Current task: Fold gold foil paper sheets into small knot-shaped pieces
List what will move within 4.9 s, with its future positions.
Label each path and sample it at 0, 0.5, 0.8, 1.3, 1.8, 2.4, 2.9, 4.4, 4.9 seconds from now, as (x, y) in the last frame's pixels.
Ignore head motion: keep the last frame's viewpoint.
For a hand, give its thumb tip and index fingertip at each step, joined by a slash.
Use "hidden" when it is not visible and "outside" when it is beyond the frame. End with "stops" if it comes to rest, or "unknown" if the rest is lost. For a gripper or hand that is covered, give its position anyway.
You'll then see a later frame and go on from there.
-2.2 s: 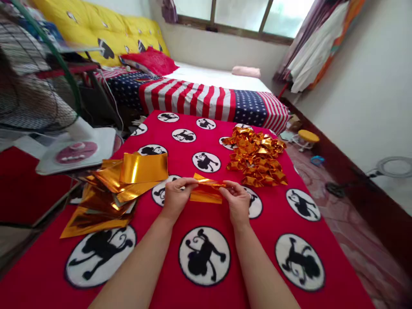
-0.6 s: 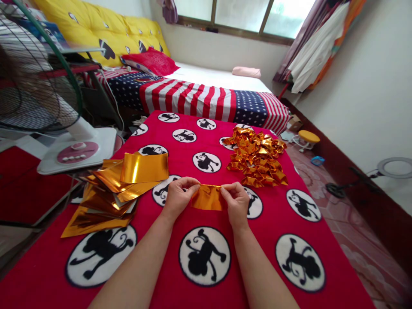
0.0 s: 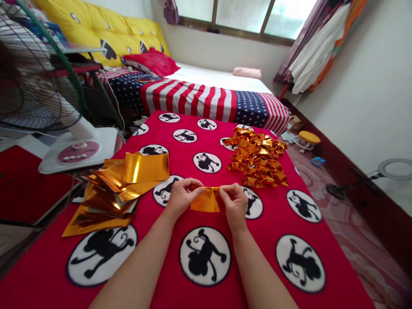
gold foil paper sheet: (207, 199) (210, 199) (208, 198) (207, 203) (208, 203) (209, 207) (208, 205) (199, 200) (205, 201)
right hand: (220, 189)/(222, 192) (219, 189)/(220, 192) (222, 189)/(224, 191) (215, 190)/(214, 192) (216, 189)/(215, 194) (212, 192)/(211, 197) (216, 191)/(215, 196) (204, 195)/(198, 181) (207, 209)/(216, 188)

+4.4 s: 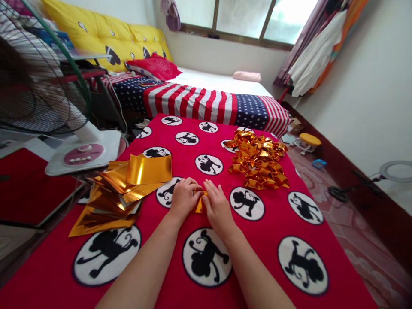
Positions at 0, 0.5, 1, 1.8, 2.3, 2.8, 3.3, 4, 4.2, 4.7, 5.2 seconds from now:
gold foil paper sheet: (201, 202) (207, 202) (213, 201) (209, 202) (207, 201) (206, 200) (217, 183) (208, 196) (214, 199) (207, 198) (208, 198)
left hand: (202, 191)/(203, 191) (202, 190)/(203, 191) (220, 211)/(220, 190) (203, 198)/(201, 182) (197, 194)/(191, 180) (183, 193)/(192, 181) (193, 188)/(193, 179) (200, 190)/(202, 187) (208, 188)/(211, 182) (198, 186)/(199, 176) (199, 191)/(208, 194)
right hand: (206, 196)/(201, 182) (210, 211)/(218, 189) (212, 210)/(217, 190) (210, 208)/(218, 190) (210, 212)/(219, 189) (216, 213)/(215, 194) (228, 188)/(224, 192) (225, 191)/(227, 182) (227, 189)/(230, 184) (223, 190)/(223, 195) (225, 198)/(218, 196)

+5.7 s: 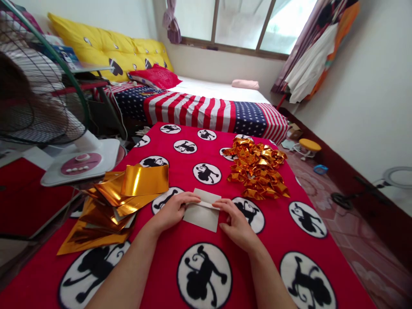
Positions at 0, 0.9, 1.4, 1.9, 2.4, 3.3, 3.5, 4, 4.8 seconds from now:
gold foil paper sheet: (203, 210) (207, 202) (206, 204) stops
left hand: (188, 205)/(203, 203) (198, 202)/(202, 204) (195, 206)/(198, 210) (194, 209)/(194, 212) (192, 205)/(193, 206) (191, 205)/(190, 210) stops
right hand: (226, 226)/(210, 207) (219, 209)/(219, 212) (219, 208)/(217, 217) (220, 209)/(220, 215) stops

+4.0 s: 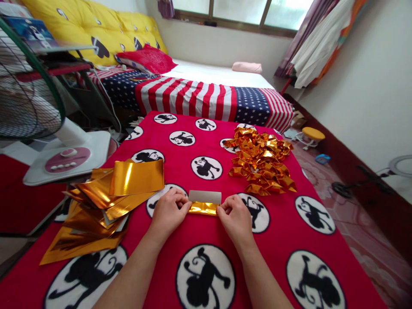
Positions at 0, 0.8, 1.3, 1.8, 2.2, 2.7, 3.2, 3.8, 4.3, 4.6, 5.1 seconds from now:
left hand: (189, 202)/(188, 207) (188, 202)/(188, 207) (188, 202)/(189, 200) (199, 205)/(197, 209) (202, 205)/(196, 209) (201, 206)/(196, 209) (201, 206)/(196, 209) (195, 201)/(194, 209) (195, 205)/(197, 206) (196, 207)/(199, 205) (224, 232)/(217, 197)
right hand: (222, 207)/(223, 214) (222, 207)/(223, 213) (222, 208)/(222, 208) (222, 208)/(216, 207) (221, 208)/(216, 207) (222, 209)/(217, 207) (222, 209)/(217, 207) (168, 240)/(194, 198) (195, 235)/(214, 202) (199, 232)/(213, 202) (208, 230)/(212, 202)

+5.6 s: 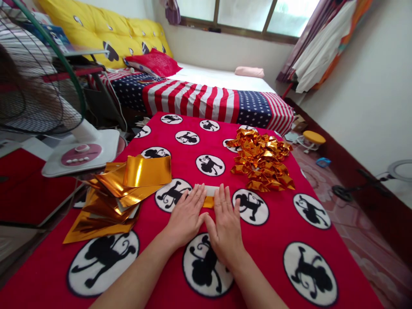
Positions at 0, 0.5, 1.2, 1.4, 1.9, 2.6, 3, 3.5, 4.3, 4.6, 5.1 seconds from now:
left hand: (205, 212)/(209, 192) (205, 212)/(207, 191) (228, 230)/(225, 197) (212, 219)/(205, 193) (193, 196)/(190, 182) (207, 213)/(212, 203) (205, 208)/(213, 203) (197, 205)/(203, 209) (205, 205)/(206, 208) (203, 201)/(204, 206) (201, 202)/(202, 207)
right hand: (207, 213)/(215, 190) (201, 222)/(212, 197) (208, 220)/(214, 197) (209, 219)/(216, 197) (216, 215)/(225, 191) (222, 205)/(224, 194) (222, 209)/(214, 205) (217, 204)/(215, 203) stops

